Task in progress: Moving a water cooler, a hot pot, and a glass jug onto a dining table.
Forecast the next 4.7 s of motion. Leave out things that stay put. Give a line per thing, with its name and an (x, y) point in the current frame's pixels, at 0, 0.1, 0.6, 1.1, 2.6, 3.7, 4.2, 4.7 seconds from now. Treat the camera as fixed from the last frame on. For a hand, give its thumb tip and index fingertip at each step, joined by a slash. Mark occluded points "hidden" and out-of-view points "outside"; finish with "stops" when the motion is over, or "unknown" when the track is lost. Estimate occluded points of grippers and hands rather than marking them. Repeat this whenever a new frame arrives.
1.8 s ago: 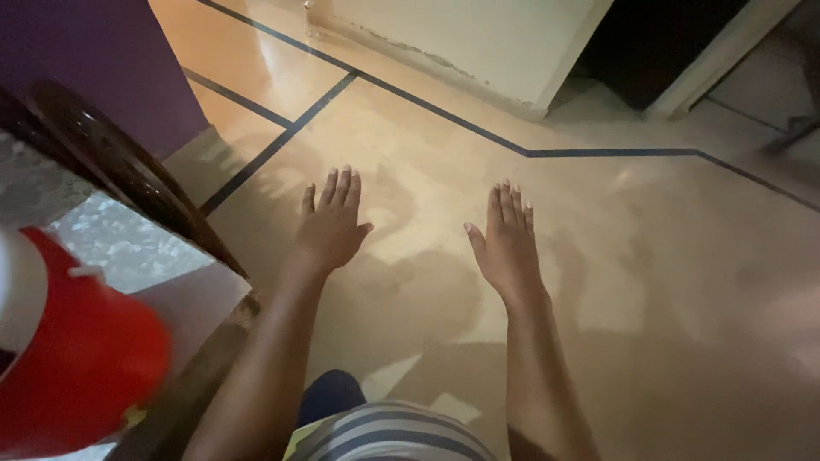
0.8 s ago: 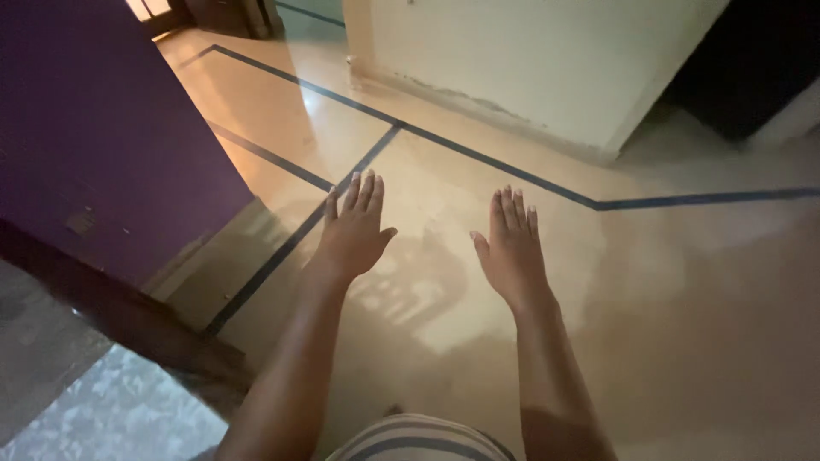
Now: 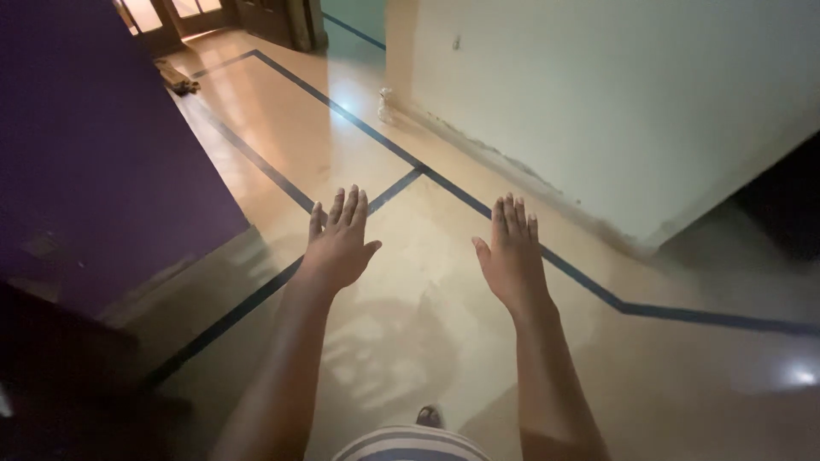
clear glass jug with lid: (386, 105) (386, 105) (386, 105) (386, 105) (386, 105) (386, 105) (386, 105) (456, 180)
left hand: (378, 244)/(360, 192) (379, 224)/(359, 174) (356, 163)/(329, 113) (338, 115)/(317, 69) (398, 53)/(380, 20) (409, 67)/(394, 41) (405, 80)/(393, 60) (400, 83)/(388, 63)
right hand: (476, 239)/(501, 200) (478, 222)/(502, 183) (438, 164)/(457, 127) (404, 111)/(419, 79) (438, 48)/(447, 19) (440, 111)/(446, 89) (435, 133)/(434, 108) (446, 135)/(442, 115)

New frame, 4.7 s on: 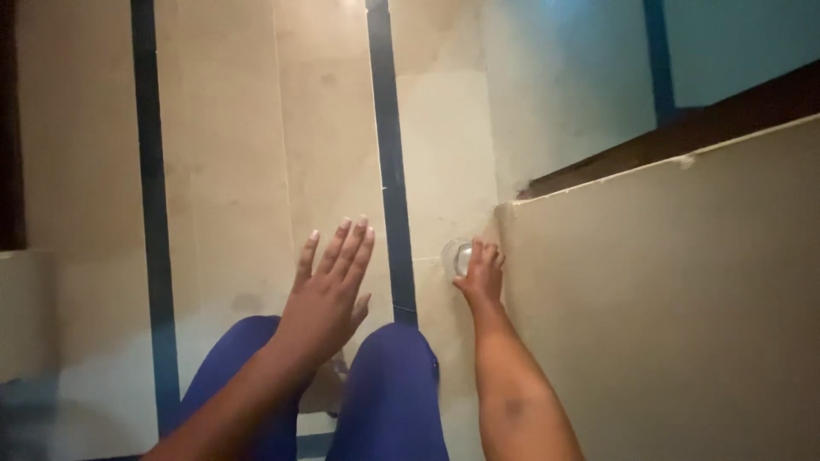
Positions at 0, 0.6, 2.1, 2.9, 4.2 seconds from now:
clear glass jug with lid: (460, 259) (357, 228) hidden hidden outside
left hand: (367, 297)/(369, 233) (329, 298)/(304, 200) outside outside outside
right hand: (456, 280)/(476, 239) (393, 260)/(403, 187) outside outside outside

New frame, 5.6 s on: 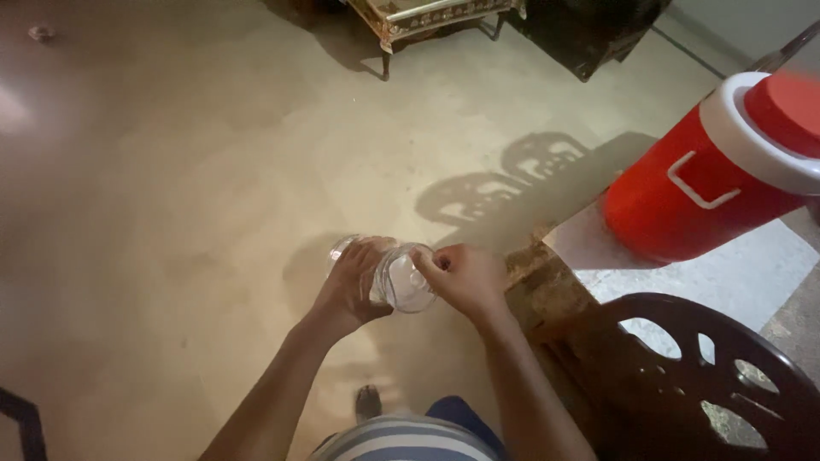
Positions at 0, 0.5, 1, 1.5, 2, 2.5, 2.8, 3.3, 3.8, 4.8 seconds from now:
clear glass jug with lid: (391, 273) (404, 217) (483, 141) (540, 94) (552, 22) (557, 9) (575, 1) outside outside outside
left hand: (394, 306)/(398, 246) (407, 246)/(408, 189) (511, 153)/(489, 104) (544, 120)/(515, 70) outside outside outside outside outside outside
right hand: (413, 255)/(437, 281) (430, 194)/(441, 222) (535, 111)/(532, 136) (598, 81)/(595, 83) (611, 30)/(605, 49) outside/(613, 11) outside outside outside (779, 21)/(760, 19)

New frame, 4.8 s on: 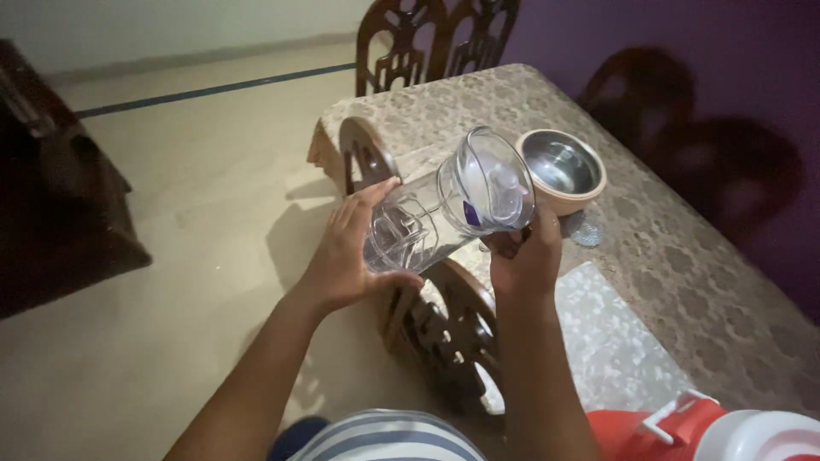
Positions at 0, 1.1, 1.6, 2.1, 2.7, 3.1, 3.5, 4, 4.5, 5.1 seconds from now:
clear glass jug with lid: (446, 207) (320, 74) (399, 67) (453, 57) (448, 73) (444, 75) (431, 90) stops
left hand: (422, 285)/(392, 181) (310, 83)/(303, 53) (376, 86)/(374, 45) (380, 96)/(389, 64) (385, 96)/(390, 64) (383, 91)/(389, 63) (381, 89)/(387, 57) (376, 85)/(375, 55) (367, 85)/(363, 54) (360, 94)/(362, 61)
right hand: (537, 203)/(525, 216) (338, 54)/(329, 68) (423, 51)/(416, 56) (469, 55)/(462, 60) (472, 67)/(463, 74) (465, 67)/(456, 74) (461, 72)/(464, 72) (410, 96)/(425, 84) (388, 60)/(406, 43) (394, 86)/(407, 67)

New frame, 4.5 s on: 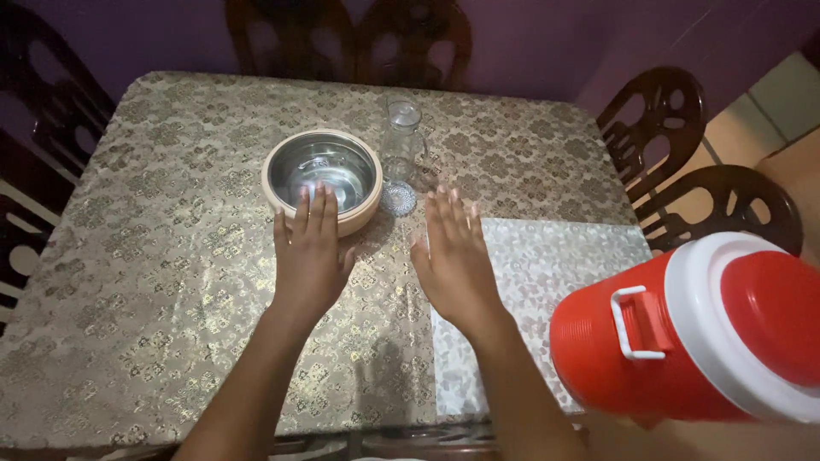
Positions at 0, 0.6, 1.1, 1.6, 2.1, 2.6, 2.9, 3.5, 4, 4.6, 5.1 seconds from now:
left hand: (354, 253)/(329, 193) (343, 268)/(330, 205) (336, 272)/(335, 211) (330, 295)/(332, 232) (367, 352)/(384, 293) (395, 394)/(420, 338) outside/(504, 431) outside outside outside outside
right hand: (414, 240)/(435, 194) (412, 257)/(426, 214) (414, 261)/(430, 216) (381, 309)/(415, 259) (422, 404)/(460, 371) outside outside outside outside outside outside

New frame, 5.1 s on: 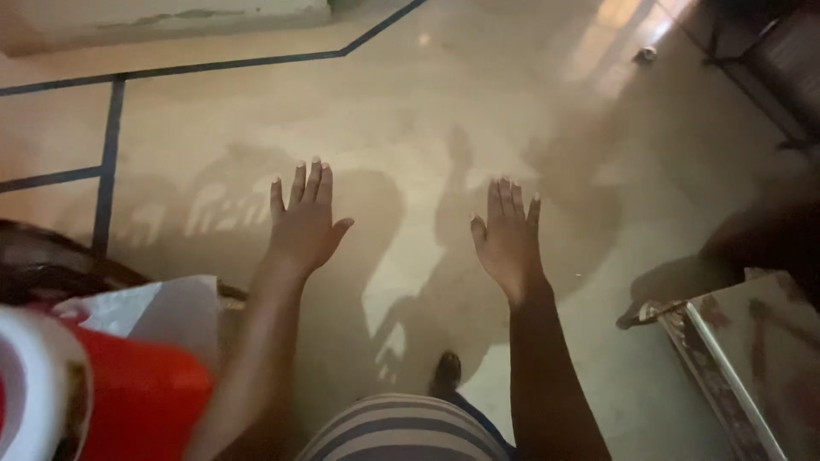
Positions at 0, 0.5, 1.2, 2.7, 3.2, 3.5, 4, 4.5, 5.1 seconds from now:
left hand: (348, 221)/(322, 166) (402, 170)/(385, 121) (428, 126)/(420, 77) (487, 40)/outside (518, 17)/outside (546, 1)/outside outside outside outside
right hand: (477, 218)/(497, 183) (512, 174)/(535, 143) (523, 132)/(547, 108) (567, 50)/(598, 30) (589, 31)/(622, 17) (609, 15)/(642, 6) outside outside outside

